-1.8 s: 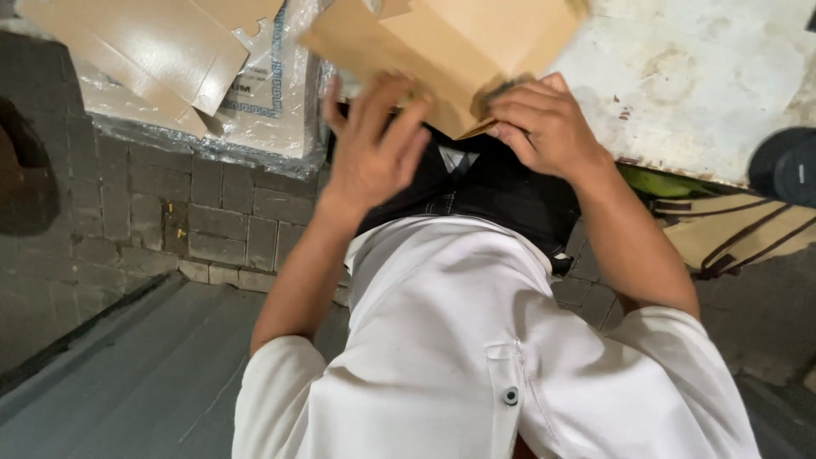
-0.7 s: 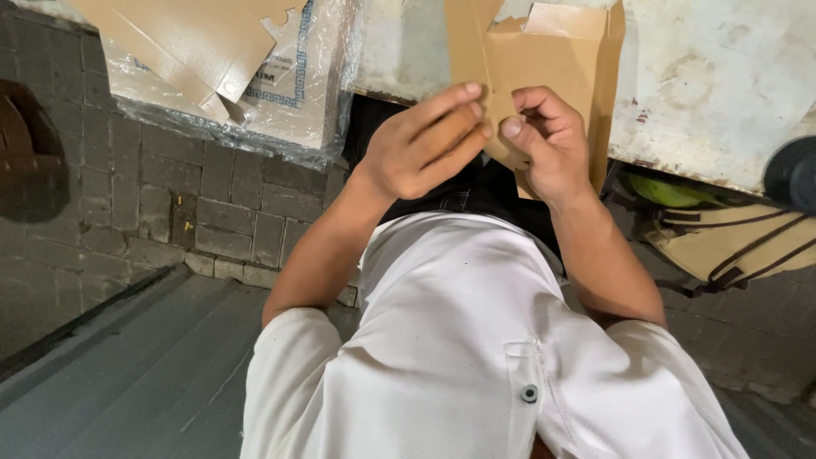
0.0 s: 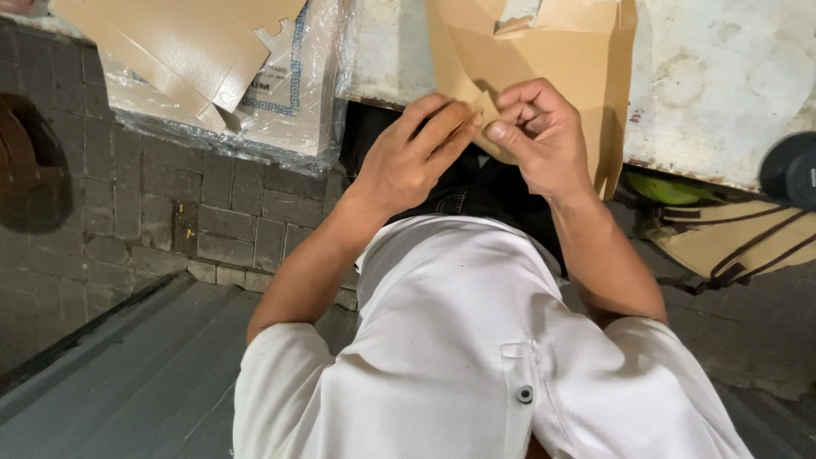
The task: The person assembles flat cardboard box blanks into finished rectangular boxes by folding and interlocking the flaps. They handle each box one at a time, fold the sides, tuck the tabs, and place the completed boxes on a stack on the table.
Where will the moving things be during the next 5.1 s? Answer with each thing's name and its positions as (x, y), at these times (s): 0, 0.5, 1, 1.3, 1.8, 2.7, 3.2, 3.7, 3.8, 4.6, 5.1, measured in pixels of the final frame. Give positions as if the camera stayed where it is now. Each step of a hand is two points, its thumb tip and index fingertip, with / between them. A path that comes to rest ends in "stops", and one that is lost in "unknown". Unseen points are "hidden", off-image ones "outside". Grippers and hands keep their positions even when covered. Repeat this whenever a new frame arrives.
brown cardboard box: (535, 77) (557, 83) (574, 86) (576, 72) (569, 68) (557, 72) (550, 69) (543, 73) (528, 72) (488, 66) (442, 83)
left hand: (454, 142)/(473, 117) (468, 120)/(464, 110) (486, 112)/(499, 107) (484, 125)/(489, 103) (514, 115)/(505, 113) (508, 93)/(498, 93) (514, 112)/(513, 99) (498, 121)/(485, 81) (479, 107)/(461, 79) (449, 60)/(451, 76) (469, 86)/(462, 80)
right hand: (489, 127)/(499, 104) (492, 117)/(492, 104) (497, 127)/(499, 132) (539, 96)/(533, 94) (560, 104)/(557, 91) (529, 118)/(522, 104) (526, 119)/(511, 122) (497, 166)/(487, 147) (496, 153)/(483, 114) (539, 93)/(545, 61) (506, 145)/(503, 106)

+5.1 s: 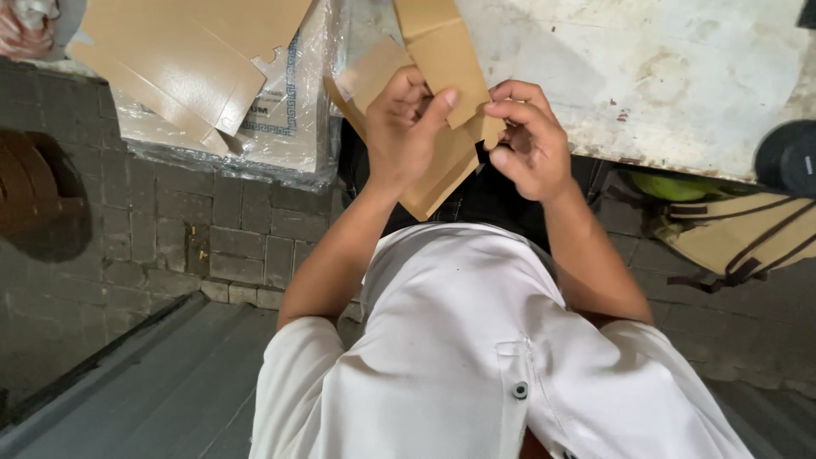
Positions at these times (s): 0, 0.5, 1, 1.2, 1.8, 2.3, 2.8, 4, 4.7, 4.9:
brown cardboard box: (427, 92) (408, 90) (408, 93) (410, 94) (411, 96) (405, 95) (406, 89) (414, 89) (422, 85) (424, 85)
left hand: (453, 93)/(445, 88) (452, 111)/(449, 112) (451, 114)/(450, 111) (451, 114)/(453, 109) (461, 119)/(454, 132) (461, 122)/(431, 142) (433, 155)/(439, 162) (468, 132)/(465, 144) (477, 129)/(473, 141) (479, 132)/(474, 146)
right hand: (493, 147)/(487, 110) (479, 108)/(488, 111) (472, 118)/(483, 118) (473, 120)/(482, 121) (474, 124)/(498, 108) (459, 142)/(481, 125) (477, 154)/(486, 139) (472, 144)/(505, 122) (502, 123)/(504, 128) (502, 127)/(505, 134)

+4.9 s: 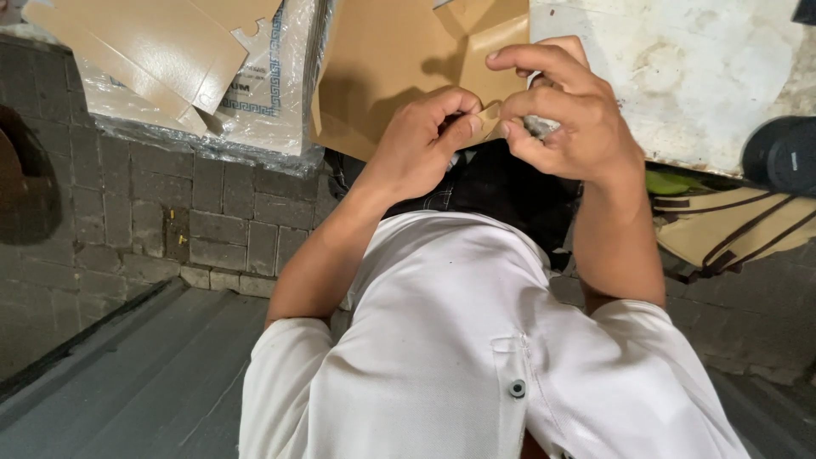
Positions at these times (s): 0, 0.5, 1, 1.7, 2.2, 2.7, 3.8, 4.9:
brown cardboard box: (421, 66) (417, 65) (415, 65) (424, 65) (426, 59) (449, 56) (502, 81) (482, 90)
left hand: (478, 119)/(472, 133) (472, 122)/(464, 120) (468, 116)/(456, 123) (473, 112)/(467, 124) (483, 111)/(486, 108) (496, 147)/(511, 132) (454, 47)/outside (424, 46)/(411, 60)
right hand: (501, 113)/(505, 121) (496, 111)/(501, 81) (485, 105)/(492, 91) (494, 125)/(509, 76) (497, 120)/(484, 69) (511, 95)/(555, 26) (578, 34)/(570, 10) (569, 66)/(609, 33)

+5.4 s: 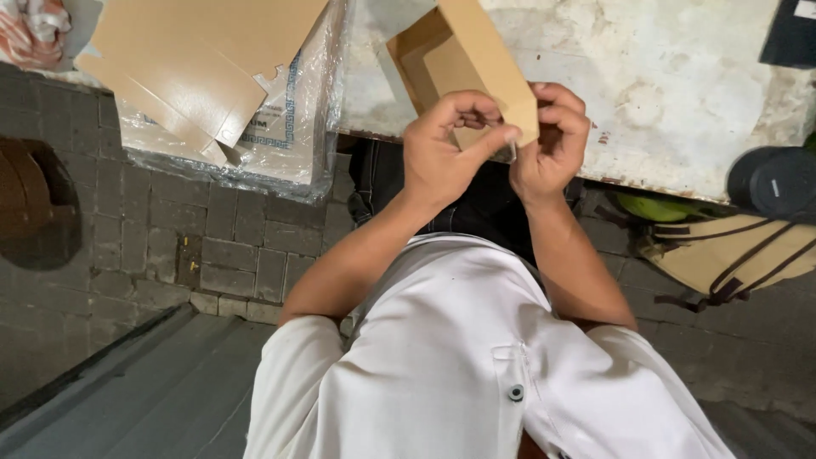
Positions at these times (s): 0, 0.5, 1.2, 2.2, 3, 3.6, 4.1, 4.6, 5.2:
brown cardboard box: (462, 74) (450, 76) (419, 107) (408, 150) (402, 159) (402, 155) (400, 161) (406, 150) (404, 156)
left hand: (513, 129)/(495, 110) (478, 126)/(450, 100) (494, 141)/(478, 135) (481, 145)/(478, 145) (475, 155)/(455, 122) (475, 154)/(464, 130) (476, 155)/(467, 136) (471, 152)/(459, 131) (469, 152)/(455, 129)
right hand: (527, 131)/(542, 117) (517, 125)/(527, 122) (516, 141)/(512, 132) (504, 138)/(502, 134) (494, 146)/(496, 145) (489, 145)/(491, 143) (492, 151)/(498, 147) (488, 141)/(499, 142) (488, 145)/(492, 140)

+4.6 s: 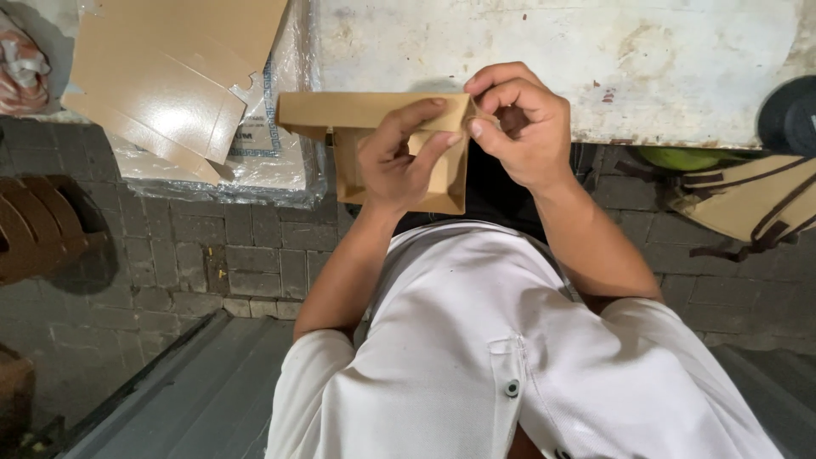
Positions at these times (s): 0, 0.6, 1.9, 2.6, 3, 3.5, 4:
brown cardboard box: (383, 140) (381, 147) (386, 133) (449, 128) (477, 66) (482, 71) (494, 66)
left hand: (453, 132)/(437, 111) (450, 131)/(432, 109) (448, 127)/(425, 108) (375, 105)/(360, 60) (452, 109)/(433, 86) (446, 125)/(437, 118) (442, 125)/(435, 119)
right hand: (469, 117)/(481, 116) (469, 122)/(473, 116) (459, 131)/(477, 121) (555, 66)/(557, 46) (458, 126)/(468, 98) (458, 110)/(465, 112) (471, 115)/(466, 96)

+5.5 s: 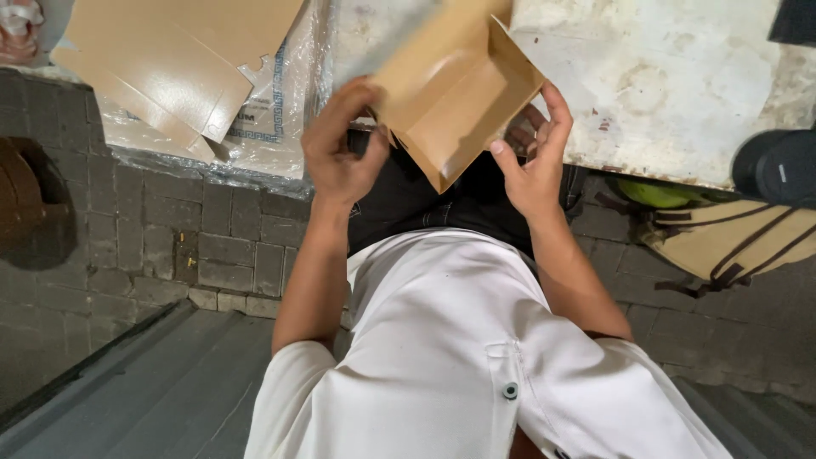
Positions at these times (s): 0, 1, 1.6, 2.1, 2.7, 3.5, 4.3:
brown cardboard box: (456, 92) (481, 79) (474, 79) (468, 79) (480, 60) (481, 95) outside
left hand: (381, 122)/(380, 95) (436, 148)/(425, 122) (436, 148)/(431, 126) (438, 151)/(431, 133) (437, 124)/(421, 86) (420, 105)/(435, 90) outside
right hand: (497, 138)/(544, 89) (464, 147)/(477, 131) (460, 145)/(467, 130) (453, 147)/(457, 138) (492, 142)/(516, 102) (568, 168)/(577, 89) (463, 115)/(462, 96)

